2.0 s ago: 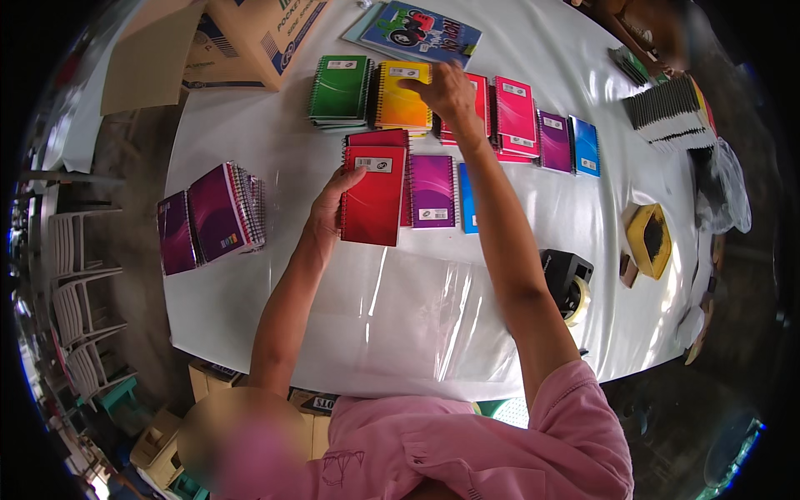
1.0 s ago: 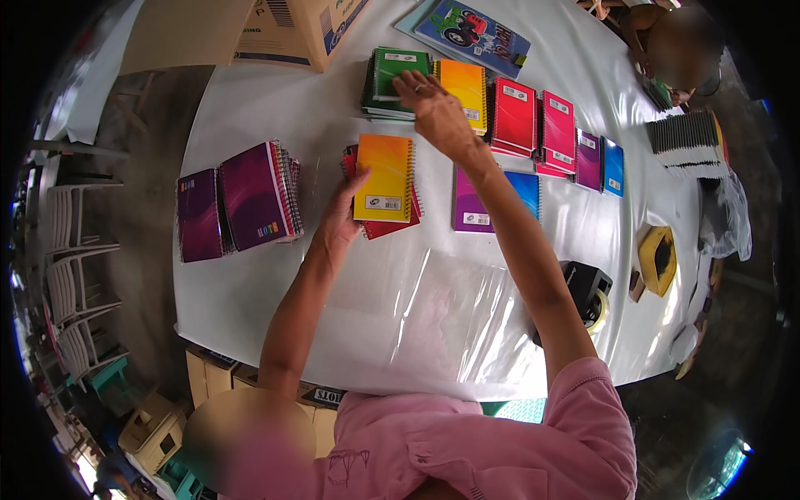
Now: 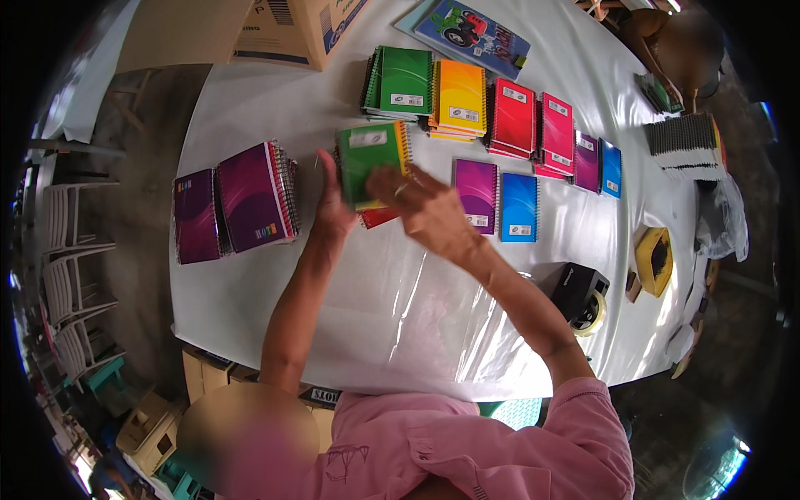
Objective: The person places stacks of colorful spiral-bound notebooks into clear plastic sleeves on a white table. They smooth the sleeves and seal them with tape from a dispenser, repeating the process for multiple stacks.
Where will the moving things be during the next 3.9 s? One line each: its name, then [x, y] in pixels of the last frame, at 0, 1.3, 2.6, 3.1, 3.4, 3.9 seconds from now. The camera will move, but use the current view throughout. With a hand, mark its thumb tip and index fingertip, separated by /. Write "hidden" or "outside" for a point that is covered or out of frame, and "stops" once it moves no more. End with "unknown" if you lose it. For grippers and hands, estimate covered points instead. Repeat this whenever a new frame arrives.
stack of colorful spiral notebooks: [375, 175] [400, 187] [437, 195] [475, 214] [474, 214] [483, 205]
yellow spiral notebook: [401, 147] [428, 145] hidden hidden hidden hidden
green spiral notebook: [371, 162] [399, 183] hidden hidden hidden hidden
green spiral notebook: [405, 80] [471, 175] [452, 238] [519, 254] [520, 250] [537, 241]
yellow spiral notebook: [460, 96] [460, 96] [490, 189] [574, 181] [567, 176] [578, 181]
red spiral notebook: [514, 114] [514, 114] [509, 118] [465, 212] [464, 213] [476, 203]
left hand: [335, 154]/[366, 146] [374, 166]/[394, 160] [402, 181]/[418, 174] [442, 181]/[467, 188] [441, 186]/[460, 192] [458, 185]/[468, 180]
right hand: [395, 193]/[377, 175] [460, 154]/[491, 127] [515, 144]/[510, 123] [539, 142]/[539, 127] [547, 130]/[566, 133] [622, 176]/[624, 186]

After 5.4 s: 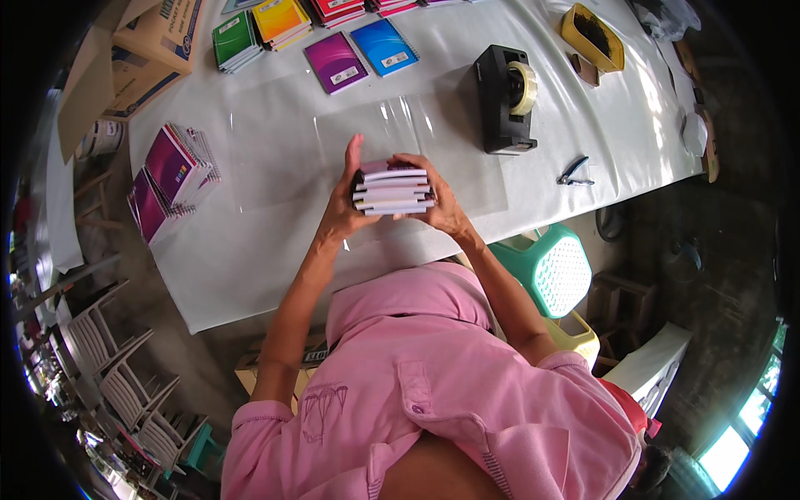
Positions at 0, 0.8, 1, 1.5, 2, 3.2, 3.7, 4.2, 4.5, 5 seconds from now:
stack of colorful spiral notebooks: [394, 190] [396, 169] [396, 172] [393, 174] [389, 177] [371, 137] [365, 148] [365, 148] [372, 155] [385, 154]
blue spiral notebook: hidden [392, 189] [390, 192] [389, 193] [388, 194] [380, 159] [287, 173] [369, 199] [378, 160] [388, 160]
pink spiral notebook: hidden hidden hidden hidden hidden outside [376, 95] [353, 138] [351, 137] [361, 126]
left hand: [383, 203]/[352, 132] [375, 194]/[358, 139] [367, 191]/[365, 138] [389, 159]/[396, 100] [391, 176]/[401, 106] [377, 171]/[347, 143] [276, 174]/[269, 161] [371, 167]/[369, 132] [355, 143]/[310, 119] [371, 159]/[341, 133]
right hand: [391, 220]/[399, 152] [392, 197]/[409, 146] [393, 200]/[404, 150] [392, 199]/[409, 149] [394, 196]/[412, 148] outside [406, 105]/[410, 109] [390, 167]/[384, 122] [404, 160]/[423, 141] [378, 152]/[398, 142]

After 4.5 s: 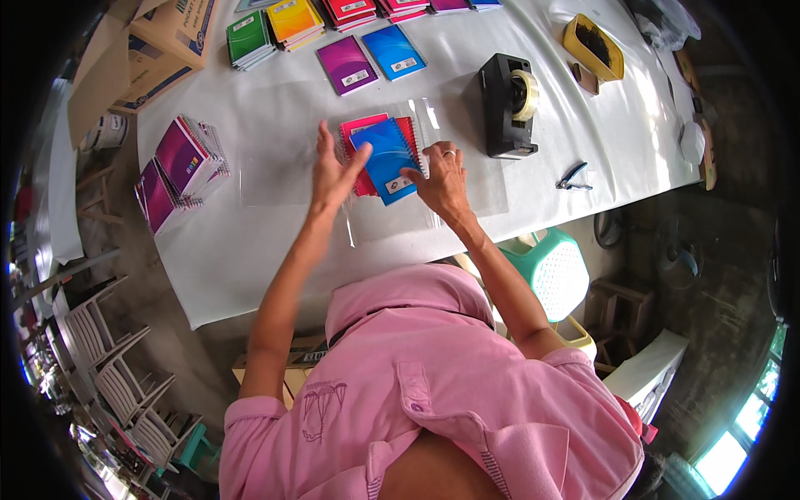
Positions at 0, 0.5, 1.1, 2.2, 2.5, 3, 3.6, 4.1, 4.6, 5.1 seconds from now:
stack of colorful spiral notebooks: [381, 155] [394, 155] [413, 183] [419, 174] [426, 169] [421, 155] stops
blue spiral notebook: [388, 160] [394, 161] hidden [415, 196] [426, 179] [419, 153] stops
left hand: [366, 143]/[322, 119] [380, 159]/[350, 134] [416, 204]/[377, 147] [396, 192]/[380, 157] [401, 181]/[383, 147] [401, 154]/[392, 148] [403, 156]/[392, 146] [403, 157]/[395, 151] [403, 154]/[395, 150] [416, 160]/[387, 143]
right hand: [411, 162]/[429, 144] [386, 153]/[405, 144] [408, 217]/[421, 160] [420, 203]/[431, 151] [431, 186]/[435, 134] [423, 153]/[438, 143] [487, 189]/[499, 193] [481, 177]/[481, 181] [437, 201]/[434, 201] [483, 205]/[495, 182]

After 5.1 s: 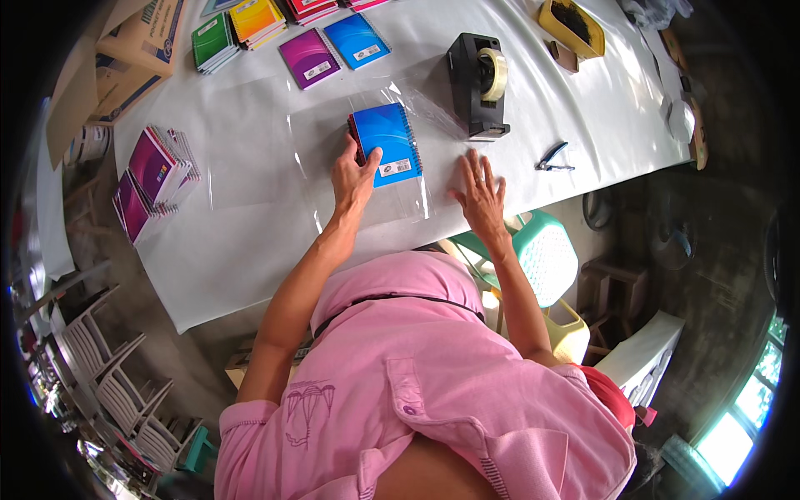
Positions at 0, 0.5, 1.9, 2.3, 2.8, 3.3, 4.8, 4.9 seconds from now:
left hand: [380, 149]/[351, 133] [339, 172]/[313, 153] [339, 152]/[349, 159] [360, 128]/[367, 136] [321, 166]/[296, 146] [364, 152]/[399, 130] [377, 140]/[421, 87] [381, 138]/[427, 85]
right hand: [456, 190]/[466, 165] [402, 157]/[390, 144] [379, 156]/[389, 153] [377, 168]/[387, 163] [379, 166]/[387, 160] [381, 163]/[383, 157] [501, 153]/[502, 147] [505, 121]/[508, 122]

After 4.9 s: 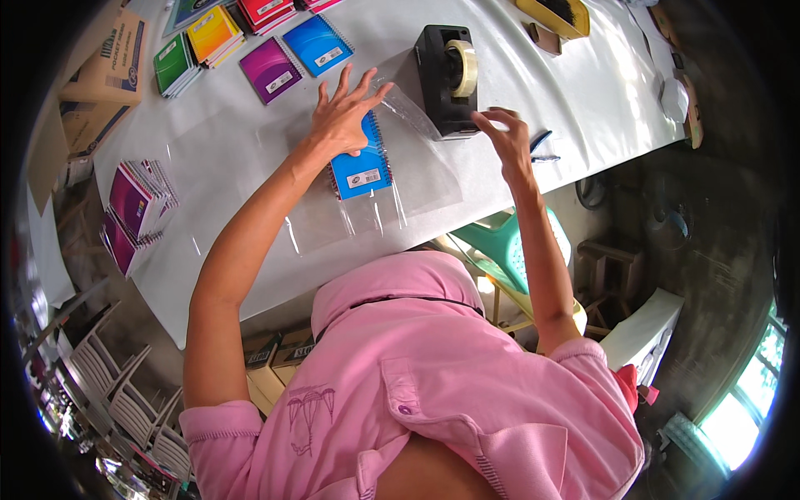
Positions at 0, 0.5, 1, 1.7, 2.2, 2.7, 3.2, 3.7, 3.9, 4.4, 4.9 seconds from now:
blue spiral notebook: [359, 157] [357, 156] [360, 156] [365, 179] hidden hidden hidden hidden hidden hidden hidden
clear plastic sleeve: [366, 165] [365, 167] [359, 164] [364, 154] [352, 161] [347, 162] [348, 162] [353, 164] stops
left hand: [349, 146]/[392, 86] [343, 150]/[378, 79] [353, 146]/[377, 77] [343, 192]/[315, 147] [329, 194]/[309, 162] [335, 184]/[339, 163] [335, 156]/[334, 121] [326, 189]/[346, 147] [321, 193]/[349, 150] stops
right hand: [477, 116]/[483, 116] [473, 154]/[480, 151] [353, 162]/[366, 148] [368, 191]/[383, 128] [382, 192]/[392, 141] [360, 180]/[363, 165] [361, 150]/[361, 135] [364, 156]/[354, 149] [428, 121]/[428, 109] [483, 121]/[473, 119] [472, 99]/[478, 105]

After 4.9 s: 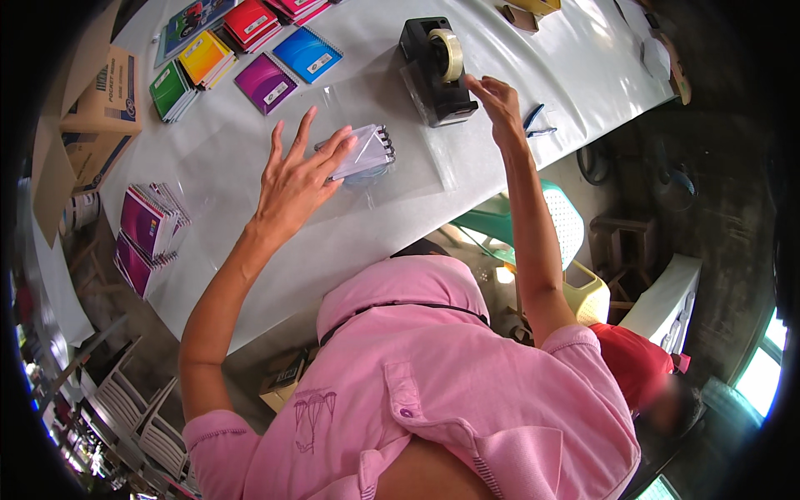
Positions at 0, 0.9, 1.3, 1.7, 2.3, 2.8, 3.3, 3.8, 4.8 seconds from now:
right hand: [464, 81]/[470, 88] [469, 53]/[470, 57] [460, 51]/[468, 59] [472, 56]/[461, 82] [459, 37]/[459, 72] [459, 31]/[461, 64] [457, 37]/[457, 65] [461, 75]/[461, 79] [471, 134]/[473, 136]

